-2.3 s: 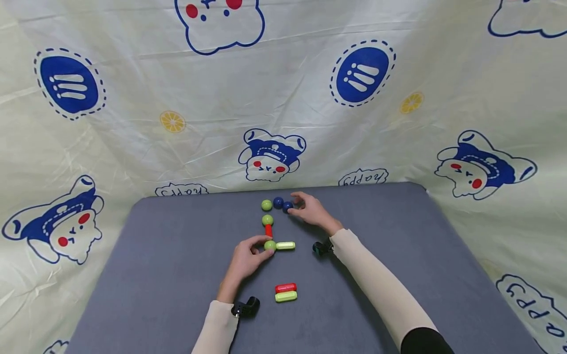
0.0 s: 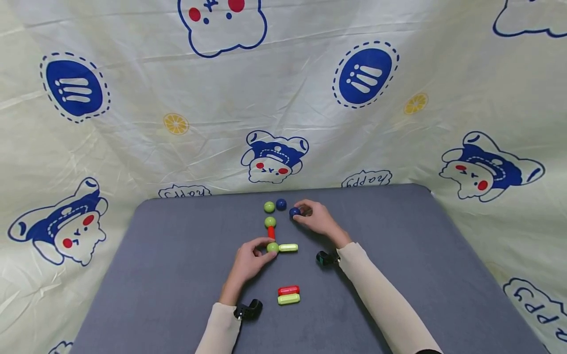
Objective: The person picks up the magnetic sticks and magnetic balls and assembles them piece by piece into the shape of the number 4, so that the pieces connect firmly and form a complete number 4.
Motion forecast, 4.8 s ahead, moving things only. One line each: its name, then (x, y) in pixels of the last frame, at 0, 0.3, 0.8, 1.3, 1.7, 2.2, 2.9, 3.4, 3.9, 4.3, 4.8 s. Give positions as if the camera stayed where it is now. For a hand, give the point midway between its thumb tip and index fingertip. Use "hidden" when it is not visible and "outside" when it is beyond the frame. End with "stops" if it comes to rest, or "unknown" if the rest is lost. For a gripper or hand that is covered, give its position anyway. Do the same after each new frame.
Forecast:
blue magnetic ball: (295, 212) (297, 218) (304, 228) (306, 236) (308, 237) (309, 242) (306, 245) stops
right hand: (304, 212) (307, 216) (314, 228) (317, 234) (319, 237) (319, 241) (316, 244) stops

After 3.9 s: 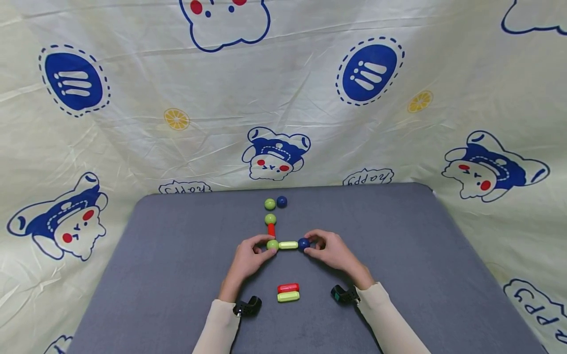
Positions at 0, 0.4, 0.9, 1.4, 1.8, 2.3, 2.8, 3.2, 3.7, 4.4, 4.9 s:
red magnetic stick: (289, 287) (289, 287) (289, 287) (289, 287) (289, 287) (289, 287) (288, 288) (287, 288) (286, 288) (283, 275) (285, 256)
right hand: (314, 243) (314, 243) (314, 243) (314, 240) (307, 247) (293, 273) (292, 283) (293, 286) (293, 286) (293, 272) (295, 253)

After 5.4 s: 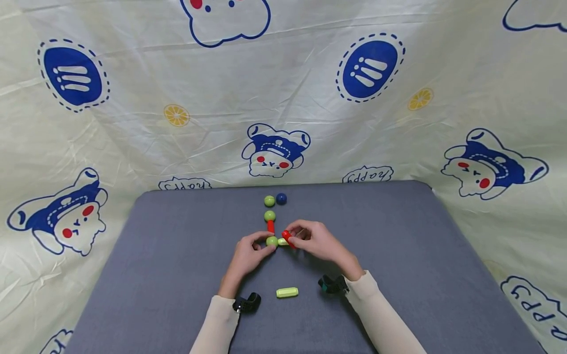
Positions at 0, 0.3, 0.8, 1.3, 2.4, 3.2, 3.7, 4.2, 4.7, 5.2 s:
red magnetic stick: (289, 238) (291, 233) (295, 226) (300, 224) stops
right hand: (297, 235) (300, 229) (304, 220) (309, 217) (311, 219) (311, 220) (311, 222) (311, 222) (305, 212) (296, 200)

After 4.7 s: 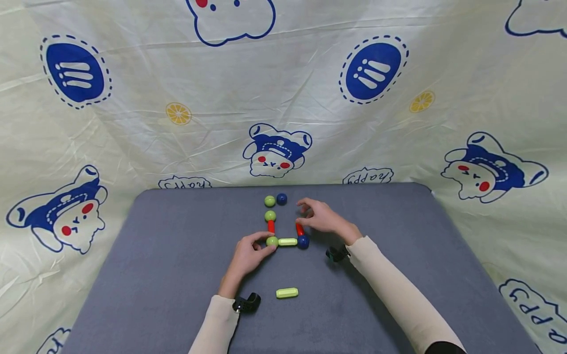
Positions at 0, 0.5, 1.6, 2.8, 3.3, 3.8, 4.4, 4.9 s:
blue magnetic ball: (282, 199) (282, 199) (281, 198) (297, 211) stops
right hand: (306, 212) (297, 200) (291, 198) (306, 211) (307, 214) stops

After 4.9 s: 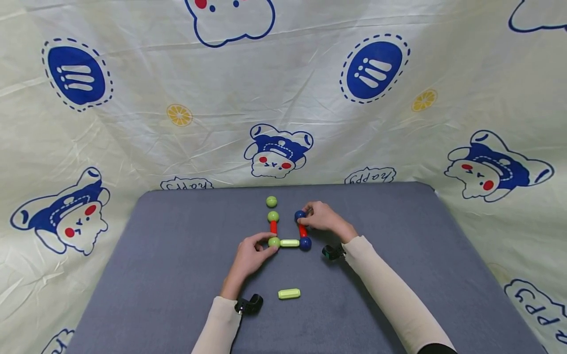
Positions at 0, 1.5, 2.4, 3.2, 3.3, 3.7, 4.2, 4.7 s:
right hand: (310, 217) (310, 215) (313, 214) (321, 219) (323, 222) (328, 241) (310, 277) (303, 291)

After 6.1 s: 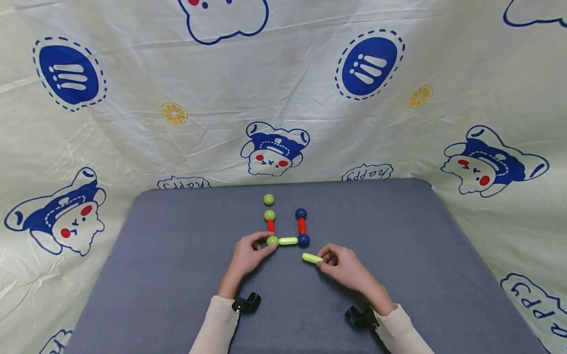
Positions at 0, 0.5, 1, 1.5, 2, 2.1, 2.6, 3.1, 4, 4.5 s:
light green magnetic stick: (313, 259) (317, 249) (316, 246) (317, 247) (315, 249) (314, 250) (308, 252) stops
right hand: (327, 259) (331, 251) (330, 248) (329, 248) (328, 251) (327, 252) (320, 256) (317, 256) (314, 232) (313, 233)

